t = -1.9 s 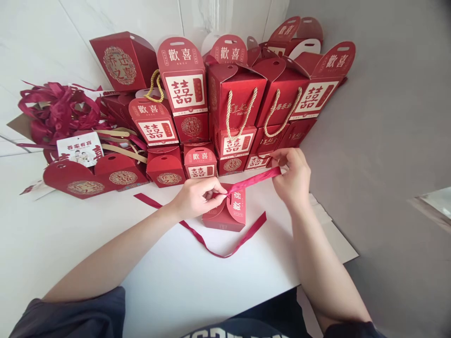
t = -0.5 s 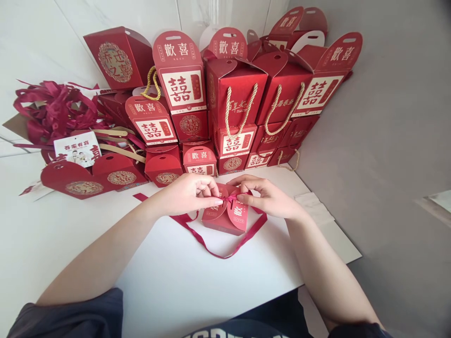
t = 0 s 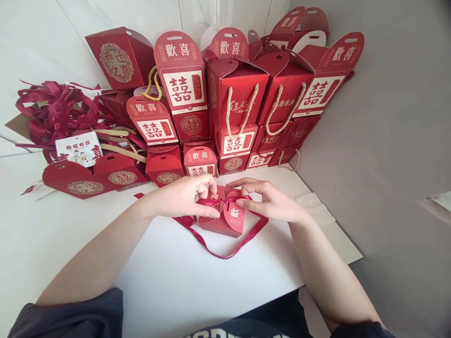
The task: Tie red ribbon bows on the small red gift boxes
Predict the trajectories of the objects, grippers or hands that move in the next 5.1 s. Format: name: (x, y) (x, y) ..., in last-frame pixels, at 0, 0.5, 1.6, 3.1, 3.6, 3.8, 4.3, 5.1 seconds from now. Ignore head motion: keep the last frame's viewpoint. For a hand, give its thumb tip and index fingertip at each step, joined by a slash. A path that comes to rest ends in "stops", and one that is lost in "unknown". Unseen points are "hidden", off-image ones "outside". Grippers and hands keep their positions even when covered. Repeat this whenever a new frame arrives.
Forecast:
red satin bow ribbon: (225, 202) (222, 202) (225, 200) (225, 203) (215, 209) (225, 203) (221, 198) (219, 201)
left hand: (220, 214)/(216, 197) (221, 222)/(226, 196) (209, 206)/(197, 208) (224, 209)/(229, 197) (226, 208)/(228, 206) (225, 204)/(225, 207) (220, 200)/(209, 198) (222, 207)/(213, 198)
right hand: (237, 203)/(249, 208) (227, 206)/(245, 204) (246, 195)/(260, 205) (251, 214)/(244, 215) (226, 207)/(216, 204) (230, 193)/(229, 192) (232, 193)/(233, 198) (226, 207)/(223, 207)

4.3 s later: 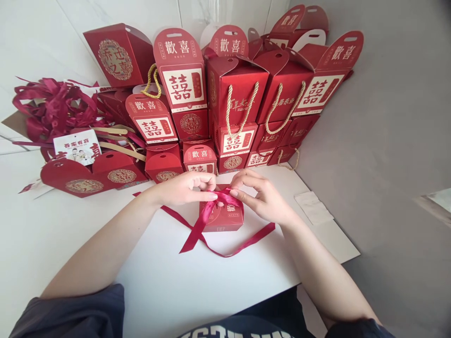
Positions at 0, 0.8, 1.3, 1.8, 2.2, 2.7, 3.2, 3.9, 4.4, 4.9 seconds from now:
red satin bow ribbon: (221, 196) (219, 199) (222, 194) (220, 201) (221, 204) (223, 205) (220, 206) (220, 210) stops
left hand: (220, 198)/(209, 197) (221, 205)/(213, 196) (215, 195)/(220, 196) (212, 197)/(214, 202) (217, 197)/(210, 200) (216, 200)/(201, 213) (216, 205)/(210, 207) (208, 210)/(199, 215) (196, 216)/(204, 237) (198, 217)/(204, 221)
right hand: (232, 191)/(232, 196) (226, 205)/(223, 206) (225, 202)/(228, 200) (223, 197)/(219, 193) (223, 201)/(219, 199) (222, 201)/(224, 202) (224, 205)/(226, 208) (236, 208)/(238, 210) (237, 195)/(231, 195) (231, 206)/(234, 212)

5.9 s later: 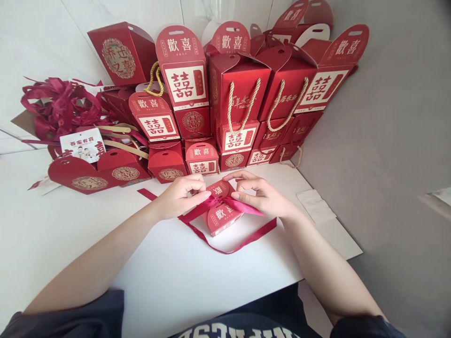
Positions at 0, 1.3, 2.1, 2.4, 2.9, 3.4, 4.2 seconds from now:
small red gift box: (221, 207) (223, 205) (226, 201) stops
red satin bow ribbon: (221, 200) (225, 196) stops
left hand: (210, 192)/(194, 202) (218, 191)/(195, 202) (219, 187)/(201, 203) (220, 188)/(202, 201) (222, 196)/(205, 199) (221, 205)/(215, 193) (217, 196)/(211, 204)
right hand: (234, 195)/(244, 205) (237, 193)/(249, 202) (243, 190)/(246, 179) (243, 193)/(246, 185) (255, 183)/(253, 182) (239, 189)/(243, 195) (236, 185)/(246, 196)

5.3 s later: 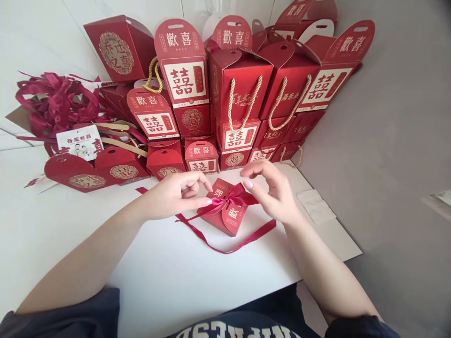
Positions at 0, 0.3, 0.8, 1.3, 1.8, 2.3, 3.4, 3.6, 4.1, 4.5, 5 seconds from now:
small red gift box: (225, 207) (222, 199) (213, 201) (217, 206) (220, 211) (221, 210) (222, 210) (222, 210) (220, 207) (220, 203) (219, 202)
red satin bow ribbon: (227, 200) (225, 198) (223, 196) (221, 197) (222, 204) (223, 203) (223, 203) (223, 204) (223, 198) (221, 195) (219, 192)
left hand: (211, 201)/(208, 195) (216, 198)/(204, 208) (221, 199)/(199, 201) (224, 202)/(208, 201) (224, 217)/(205, 206) (225, 215)/(203, 207) (225, 215)/(209, 208) (225, 215)/(212, 208) (227, 202)/(199, 203) (227, 207)/(199, 203) (224, 201)/(197, 198)
right hand: (243, 184)/(242, 180) (212, 239)/(214, 234) (220, 236)/(215, 239) (239, 226)/(236, 225) (230, 196)/(238, 206) (240, 190)/(242, 192) (260, 211)/(260, 214) (248, 182)/(247, 184) (238, 196)/(231, 192) (241, 196)/(225, 182) (242, 191)/(227, 178)

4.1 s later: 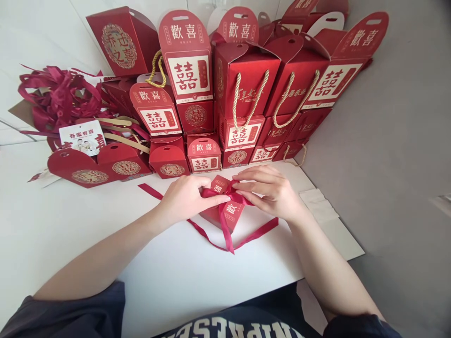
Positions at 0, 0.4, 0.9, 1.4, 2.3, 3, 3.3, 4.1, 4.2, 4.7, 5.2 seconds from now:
small red gift box: (223, 204) (223, 200) (222, 199) (214, 201) (220, 198) (219, 199) (219, 199) (217, 205) stops
red satin bow ribbon: (226, 195) (224, 192) (222, 189) (221, 189) (222, 187) (217, 189) (218, 188) (216, 197) (216, 197) (217, 193) (217, 193)
left hand: (230, 199)/(202, 199) (231, 204)/(202, 200) (227, 198)/(200, 195) (220, 189)/(214, 187) (221, 189)/(216, 189) (210, 192)/(201, 199) (209, 193)/(193, 198) (211, 209)/(190, 194) (211, 210)/(189, 194) (209, 199)/(187, 190) (211, 187)/(185, 189)
right hand: (242, 194)/(234, 189) (244, 193)/(229, 179) (245, 188)/(231, 175) (230, 203)/(226, 182) (236, 192)/(224, 186) (227, 171)/(219, 173) (226, 168)/(223, 177) (230, 190)/(240, 201) (231, 190)/(241, 201) (237, 182)/(237, 186) (246, 203)/(262, 226)

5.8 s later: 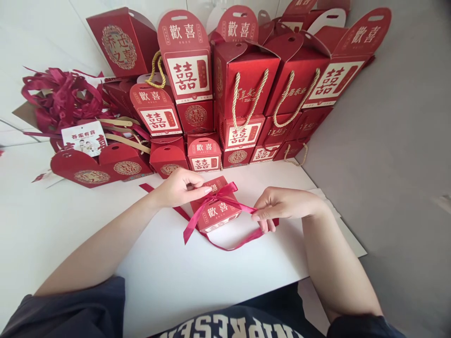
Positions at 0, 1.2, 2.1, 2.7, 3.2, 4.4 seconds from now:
small red gift box: (216, 205) (217, 206) (221, 196) (221, 199) (220, 200) (135, 162)
red satin bow ribbon: (215, 195) (216, 199) (220, 191) (221, 191) (220, 193) (83, 152)
left hand: (211, 190)/(186, 189) (211, 213)/(186, 192) (212, 186)/(189, 194) (219, 203)/(192, 193) (216, 205)/(189, 194) (100, 156)/(87, 117)
right hand: (254, 219)/(265, 233) (233, 190)/(242, 201) (237, 184)/(252, 197) (244, 179)/(254, 195) (245, 197)/(265, 206) (249, 222)/(238, 221)

